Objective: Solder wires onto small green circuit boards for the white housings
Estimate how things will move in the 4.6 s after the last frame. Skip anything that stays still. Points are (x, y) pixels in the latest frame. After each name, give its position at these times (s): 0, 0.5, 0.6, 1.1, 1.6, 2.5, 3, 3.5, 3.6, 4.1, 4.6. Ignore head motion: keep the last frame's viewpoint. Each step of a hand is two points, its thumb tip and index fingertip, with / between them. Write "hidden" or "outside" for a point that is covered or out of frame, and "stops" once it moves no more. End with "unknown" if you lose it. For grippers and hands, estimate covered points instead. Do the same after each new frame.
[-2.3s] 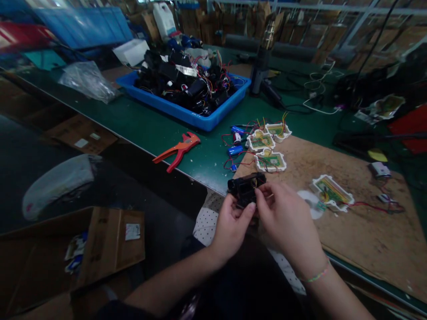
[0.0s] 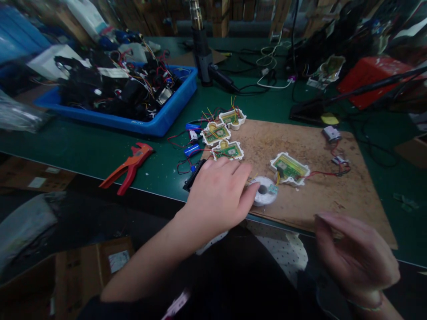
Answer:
black and red soldering iron: (377, 85) (377, 85) (377, 85) (377, 85) (377, 85) (377, 85) (377, 85) (409, 87) (413, 96) (424, 88) outside
small green circuit board: (272, 189) (272, 189) (272, 189) (262, 184) stops
thin yellow lead wires: (242, 181) (247, 185) (249, 183) (245, 180) (245, 186) (246, 189) stops
left hand: (258, 186)/(250, 177) (249, 188)/(246, 191) (249, 187)/(247, 190) (251, 181)/(247, 182) (255, 185)/(253, 185) (253, 186)/(252, 190) stops
right hand: (314, 222)/(323, 218) (292, 192)/(289, 180) (285, 188)/(280, 176) (268, 184)/(270, 177) (266, 180)/(270, 176) (286, 162)/(287, 156) (344, 95)/(348, 103) (388, 84)/(374, 99) (386, 92)/(373, 105) (394, 86)/(384, 100) outside

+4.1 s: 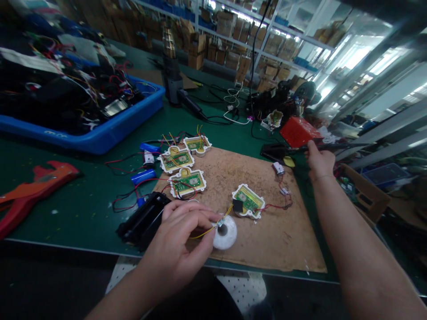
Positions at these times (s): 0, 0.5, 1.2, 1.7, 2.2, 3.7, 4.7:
black and red soldering iron: (324, 147) (346, 179) (289, 225) (273, 226) (270, 227) (273, 226) (278, 227)
right hand: (310, 141)/(306, 148) (353, 170)/(342, 177) (301, 213)/(290, 219) (275, 216)/(276, 219) (271, 215)/(271, 218) (276, 217)/(276, 220) (281, 218)/(280, 221)

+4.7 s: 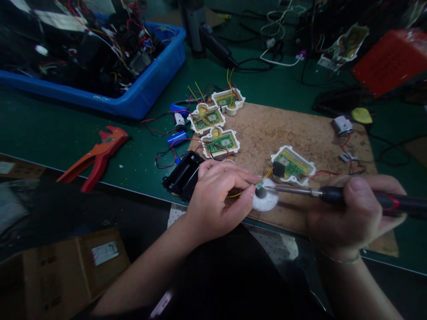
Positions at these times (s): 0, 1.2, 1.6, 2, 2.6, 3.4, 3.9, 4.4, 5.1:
black and red soldering iron: (352, 196) (348, 197) (353, 196) (357, 195) (350, 195) (345, 195) (338, 194) stops
right hand: (352, 187)/(349, 191) (345, 188)/(344, 189) (353, 186)/(351, 189) (357, 186)/(353, 189) (350, 185)/(347, 187) (345, 184)/(344, 188) (334, 179)/(333, 184) (333, 179)/(332, 183) (332, 180)/(330, 184)

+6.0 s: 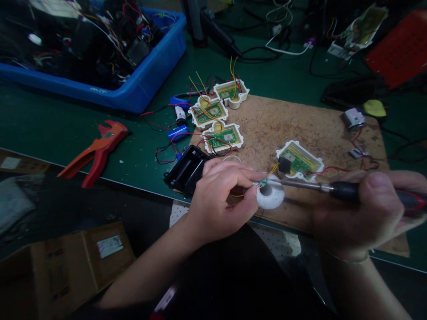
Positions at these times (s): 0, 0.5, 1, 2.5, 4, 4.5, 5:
black and red soldering iron: (360, 193) (331, 164) (317, 169) (313, 172) (357, 183) (350, 186) (345, 185)
thin yellow lead wires: (238, 196) (238, 196) (252, 190) (235, 188) (240, 191) stops
left hand: (253, 188)/(255, 194) (254, 188)/(256, 193) (242, 208)/(249, 199) (253, 184)/(250, 188) (252, 187)/(253, 192) stops
right hand: (371, 184)/(368, 190) (278, 179)/(306, 129) (267, 178)/(289, 136) (266, 179)/(283, 141) (371, 170)/(362, 182) (353, 170)/(344, 185) (341, 170)/(343, 183)

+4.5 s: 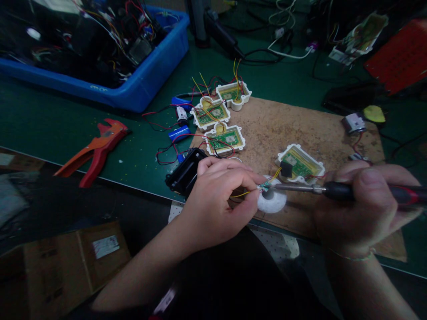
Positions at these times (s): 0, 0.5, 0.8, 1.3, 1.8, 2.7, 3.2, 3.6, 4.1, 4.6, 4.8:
black and red soldering iron: (354, 192) (348, 191) (348, 192) (354, 192) (343, 189) (325, 183) (325, 183) (322, 183) stops
thin yellow lead wires: (242, 194) (242, 193) (242, 193) (242, 194) (242, 193) (255, 194) stops
left hand: (254, 190)/(257, 196) (253, 191)/(257, 197) (254, 191)/(256, 197) (254, 191)/(255, 197) (253, 192)/(255, 196) (240, 169)/(246, 166) (252, 189)/(255, 188) (252, 186)/(252, 188) (229, 191)/(246, 175) (230, 175)/(246, 173) (232, 176)/(246, 174)
right hand: (356, 176)/(347, 191) (345, 176)/(346, 189) (343, 176)/(344, 188) (358, 175)/(352, 187) unknown

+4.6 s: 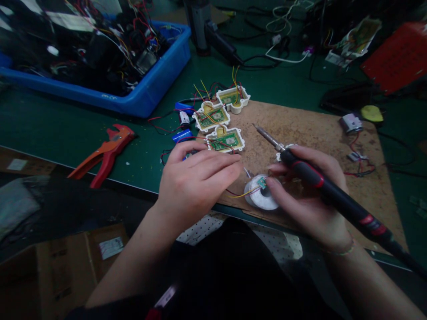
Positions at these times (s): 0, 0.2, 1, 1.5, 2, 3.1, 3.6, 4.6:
black and red soldering iron: (315, 180) (314, 179) (314, 178) (316, 180) (314, 178) (345, 193) (341, 192) (384, 186)
left hand: (230, 174)/(245, 171) (232, 175)/(245, 173) (249, 181)/(250, 181) (250, 187)/(249, 189) (255, 187)/(254, 191) stops
right hand: (268, 186)/(289, 150) (269, 186)/(289, 150) (267, 186)/(289, 149) (268, 186)/(290, 148) (266, 188)/(292, 148) (350, 176)/(332, 187) (339, 174)/(322, 188) (412, 170)/(375, 185)

